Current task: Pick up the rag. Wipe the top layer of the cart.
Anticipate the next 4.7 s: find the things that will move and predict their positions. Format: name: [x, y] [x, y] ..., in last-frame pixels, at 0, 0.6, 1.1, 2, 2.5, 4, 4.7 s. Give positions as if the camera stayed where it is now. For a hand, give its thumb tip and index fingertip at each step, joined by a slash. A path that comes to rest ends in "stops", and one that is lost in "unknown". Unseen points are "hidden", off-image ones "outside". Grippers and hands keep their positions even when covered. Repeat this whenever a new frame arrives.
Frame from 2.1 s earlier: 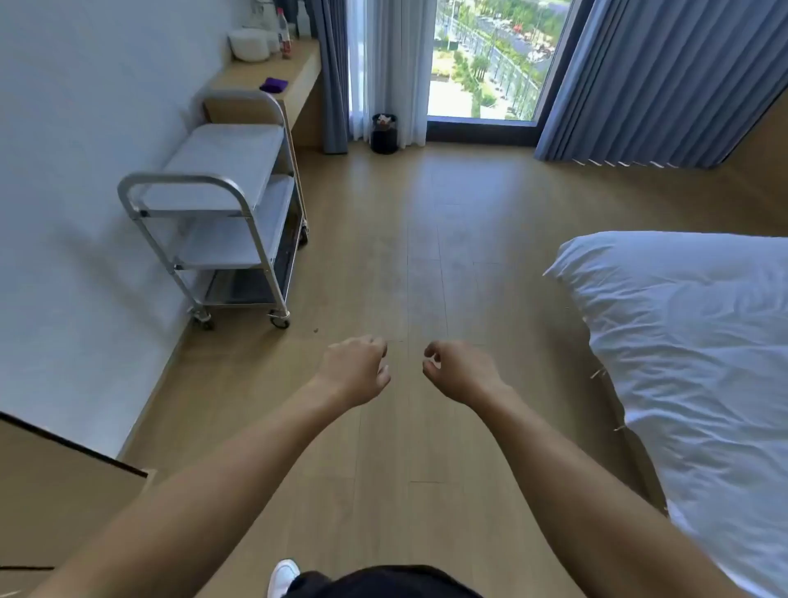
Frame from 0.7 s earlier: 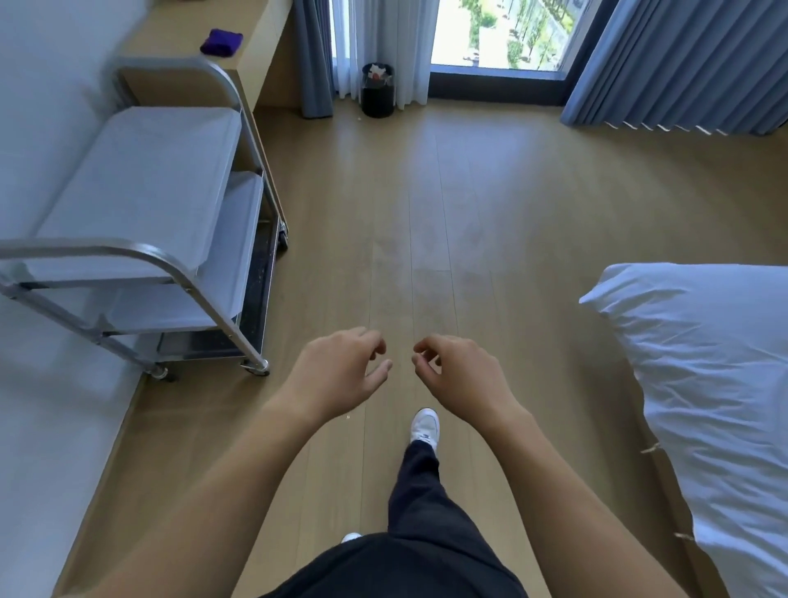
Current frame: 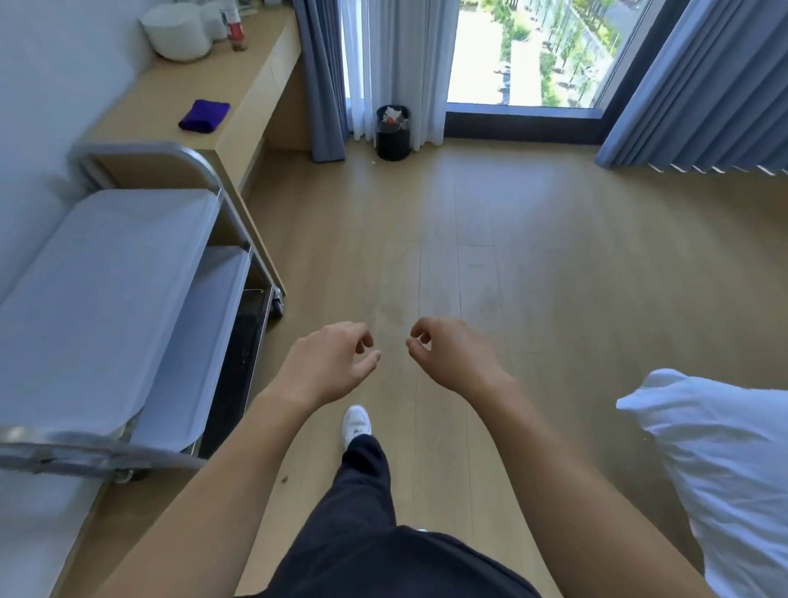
purple rag: [204, 116] [204, 116] [204, 116] [204, 116] [202, 114] [175, 225] [117, 326]
left hand: [379, 350]/[370, 344] [354, 180]/[344, 188] [365, 127]/[358, 130] [228, 89]/[227, 88] [188, 112]/[190, 117] [199, 230]/[204, 234] [118, 334]/[129, 337]
right hand: [411, 337]/[413, 334] [371, 174]/[371, 181] [393, 123]/[393, 125] [244, 64]/[235, 62] [195, 112]/[181, 104] [166, 209]/[150, 215] [98, 314]/[85, 321]

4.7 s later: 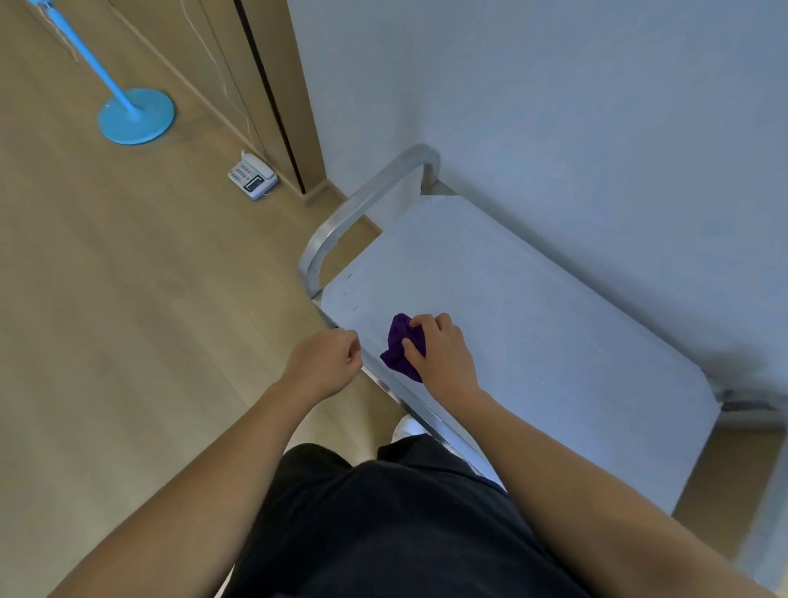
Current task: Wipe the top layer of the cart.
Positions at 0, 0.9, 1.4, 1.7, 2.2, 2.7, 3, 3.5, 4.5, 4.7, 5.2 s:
purple rag: [405, 346] [431, 334] [436, 324] [396, 310] [397, 337] [417, 303] [433, 294] [460, 231] [481, 241] [434, 228] [436, 245]
left hand: [357, 348]/[355, 355] [350, 295]/[353, 298] [353, 305]/[369, 285] [343, 311]/[365, 289] [347, 311]/[366, 285] [349, 309]/[364, 278] [384, 291]/[393, 267] [382, 293]/[391, 267] [386, 288]/[396, 265] [386, 285]/[396, 262] [392, 282]/[402, 255]
right hand: [409, 339]/[416, 324] [413, 348]/[424, 316] [419, 329]/[432, 307] [378, 309]/[390, 286] [377, 346]/[391, 314] [401, 306]/[410, 282] [416, 285]/[430, 268] [449, 230]/[460, 215] [468, 240]/[481, 227] [422, 231]/[427, 211] [425, 247]/[433, 233]

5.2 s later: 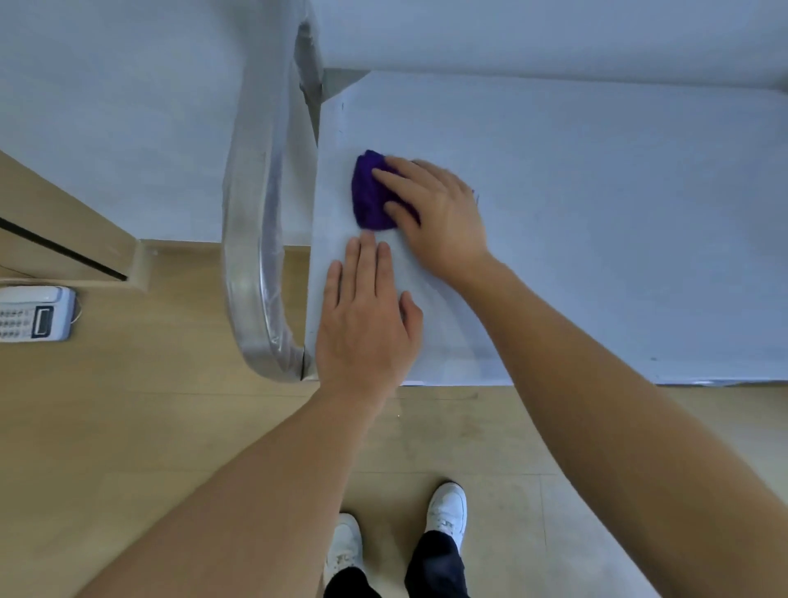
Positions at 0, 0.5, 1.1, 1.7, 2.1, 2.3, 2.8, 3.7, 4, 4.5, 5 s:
purple rag: [392, 192] [461, 228] [504, 277] [454, 294] [529, 290] [520, 283] [498, 212] [535, 148] [454, 145] [422, 129] [422, 135]
left hand: [399, 293]/[373, 243] [399, 293]/[379, 247] [405, 302]/[386, 250] [399, 296]/[391, 268] [441, 295]/[442, 263] [453, 290]/[445, 260] [455, 288]/[446, 259] [456, 282]/[447, 255] [461, 280]/[449, 253] [463, 280]/[454, 253] [470, 281]/[459, 253]
right hand: [392, 204]/[382, 177] [464, 244]/[464, 211] [497, 289]/[501, 253] [461, 306]/[453, 272] [533, 304]/[528, 268] [528, 297]/[519, 263] [502, 231]/[489, 194] [530, 156]/[537, 127] [463, 158]/[457, 131] [431, 138]/[424, 113] [430, 144]/[418, 116]

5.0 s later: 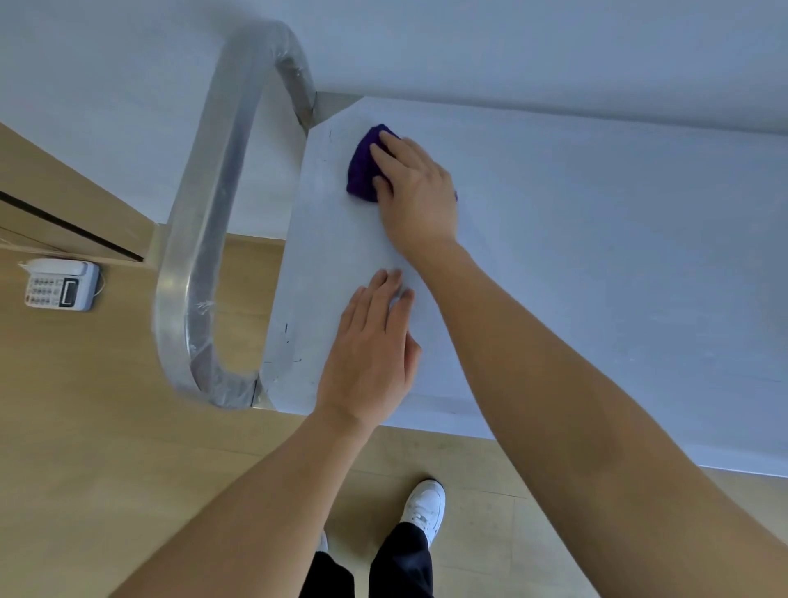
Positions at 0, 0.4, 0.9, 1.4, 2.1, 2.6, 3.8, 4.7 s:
purple rag: [380, 168] [533, 202] [458, 288] [513, 319] [571, 346] [658, 318] [569, 304] [628, 277]
left hand: [400, 326]/[400, 293] [400, 326]/[401, 292] [398, 323]/[400, 294] [467, 343]/[468, 314] [514, 382]/[512, 340] [503, 384]/[512, 336] [476, 380]/[480, 336] [479, 384]/[482, 334]
right hand: [386, 178]/[379, 148] [536, 215]/[544, 182] [452, 307]/[464, 273] [509, 340]/[522, 307] [564, 364]/[571, 326] [657, 339]/[669, 302] [563, 326]/[564, 303] [610, 287]/[623, 267]

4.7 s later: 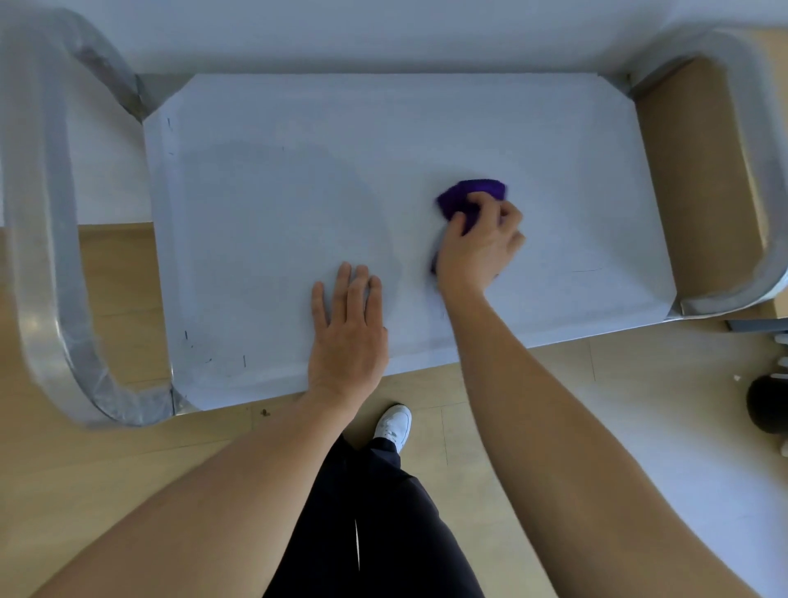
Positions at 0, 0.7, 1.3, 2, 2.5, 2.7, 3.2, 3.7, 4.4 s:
purple rag: [470, 210] [479, 203] [386, 161] [413, 120] [323, 132] [376, 91] [370, 106] [440, 193] [474, 265]
left hand: [369, 324]/[364, 281] [366, 313]/[372, 275] [388, 270]/[381, 235] [388, 266]/[382, 236] [389, 265]/[384, 231] [388, 265]/[383, 232] [390, 264]/[385, 232] [389, 263]/[386, 232] [440, 295]/[441, 261]
right hand: [459, 221]/[466, 201] [476, 210]/[480, 190] [392, 182]/[385, 162] [418, 136]/[413, 116] [337, 148]/[323, 128] [377, 112]/[371, 86] [377, 123]/[368, 100] [444, 209]/[442, 188] [473, 282]/[472, 260]

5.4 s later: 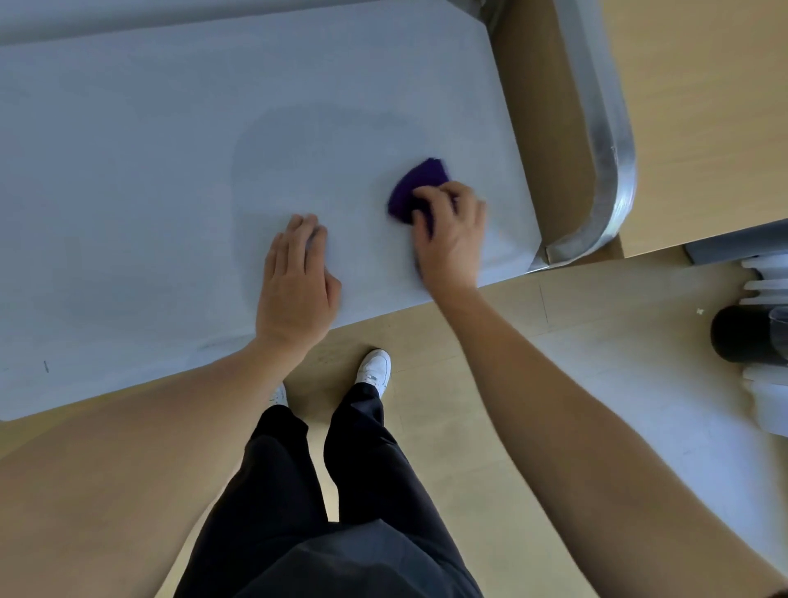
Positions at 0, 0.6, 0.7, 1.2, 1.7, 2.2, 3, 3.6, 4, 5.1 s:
purple rag: [421, 197] [467, 195] [495, 195] [486, 194] [355, 214] [336, 203] [324, 126] [442, 109] [445, 104] [455, 42]
left hand: [317, 268]/[315, 230] [317, 269]/[315, 231] [318, 270]/[315, 232] [318, 270]/[315, 230] [318, 270]/[311, 227] [295, 251]/[296, 215] [283, 225]/[278, 193] [284, 225]/[281, 193] stops
right hand: [426, 214]/[424, 195] [467, 212]/[467, 191] [491, 212]/[495, 191] [482, 208]/[487, 187] [358, 237]/[353, 215] [338, 225]/[332, 205] [325, 150]/[326, 128] [429, 126]/[437, 104] [441, 117]/[443, 97] [452, 61]/[455, 37]

